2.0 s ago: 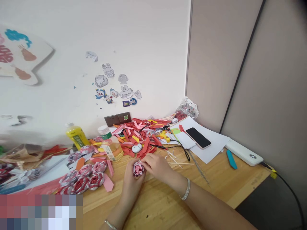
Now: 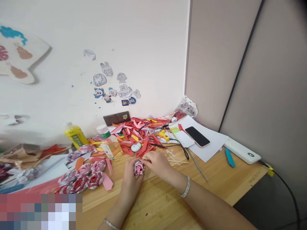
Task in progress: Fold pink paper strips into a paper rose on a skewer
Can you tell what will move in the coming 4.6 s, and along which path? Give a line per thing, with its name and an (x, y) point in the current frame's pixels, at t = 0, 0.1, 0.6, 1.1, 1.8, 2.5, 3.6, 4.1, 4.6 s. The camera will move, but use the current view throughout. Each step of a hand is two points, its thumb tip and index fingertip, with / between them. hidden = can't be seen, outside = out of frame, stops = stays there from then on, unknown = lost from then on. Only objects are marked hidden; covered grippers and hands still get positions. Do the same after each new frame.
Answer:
right hand: (142, 161)/(143, 162) (142, 161)/(143, 163) (142, 161)/(144, 161) (144, 163)/(143, 164) (146, 160)/(138, 159) (143, 159)/(141, 159) (143, 160)/(142, 162) (143, 161)/(142, 161) (144, 162)/(146, 163)

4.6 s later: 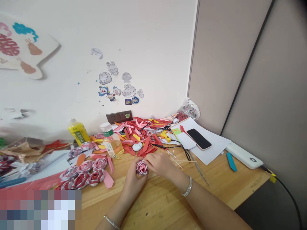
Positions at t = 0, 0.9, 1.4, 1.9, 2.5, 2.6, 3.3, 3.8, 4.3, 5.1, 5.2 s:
right hand: (146, 161)/(148, 163) (145, 161)/(145, 162) (145, 162)/(144, 162) (145, 160)/(146, 159) (145, 159)/(145, 160) (145, 159)/(145, 160) (145, 159)/(145, 161) (146, 155)/(143, 151) (144, 161)/(145, 162) stops

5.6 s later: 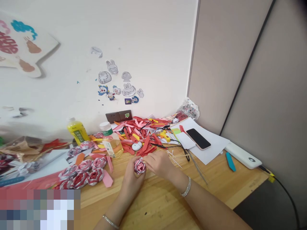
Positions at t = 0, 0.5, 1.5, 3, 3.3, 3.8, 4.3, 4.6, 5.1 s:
wooden skewer: (170, 157) (171, 158) (171, 159) (173, 161) (172, 161) (172, 159) (173, 163) stops

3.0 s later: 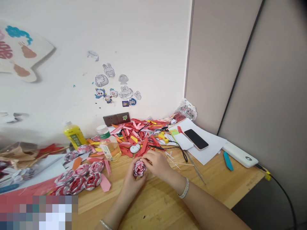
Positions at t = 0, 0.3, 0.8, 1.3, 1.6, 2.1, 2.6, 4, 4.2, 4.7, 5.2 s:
pink paper rose: (140, 168) (139, 168) (139, 169) (140, 169) (139, 167) (139, 168) (140, 168) (138, 167) (137, 166) (132, 165) (137, 168)
left hand: (145, 173)/(142, 158) (145, 172)/(141, 158) (145, 172)/(141, 158) (145, 172)/(142, 159) (145, 171)/(140, 158) (145, 171)/(140, 158) (144, 172)/(142, 158) (144, 169)/(139, 157) (143, 168)/(135, 156) (140, 165)/(133, 155) (143, 168)/(137, 160)
right hand: (144, 159)/(142, 161) (143, 161)/(142, 162) (143, 162)/(144, 163) (143, 161)/(143, 162) (144, 160)/(142, 160) (143, 162)/(145, 165) (143, 161)/(144, 162) (144, 163)/(139, 161) (145, 160)/(140, 157) (143, 166)/(138, 163) (143, 161)/(143, 161)

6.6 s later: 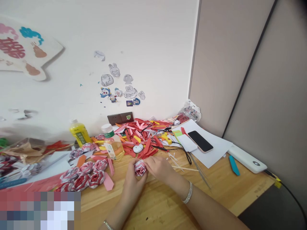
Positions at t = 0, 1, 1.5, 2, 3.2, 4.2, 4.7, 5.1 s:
right hand: (145, 164)/(147, 166) (145, 163)/(146, 162) (146, 162)/(146, 164) (147, 163)/(143, 158) (146, 166)/(142, 161) (147, 159)/(146, 150) (146, 161)/(143, 160) (146, 160)/(144, 161)

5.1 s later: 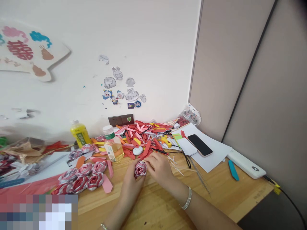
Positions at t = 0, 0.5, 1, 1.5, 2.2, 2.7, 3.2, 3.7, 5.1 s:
wooden skewer: (173, 168) (173, 167) (174, 169) (174, 171) stops

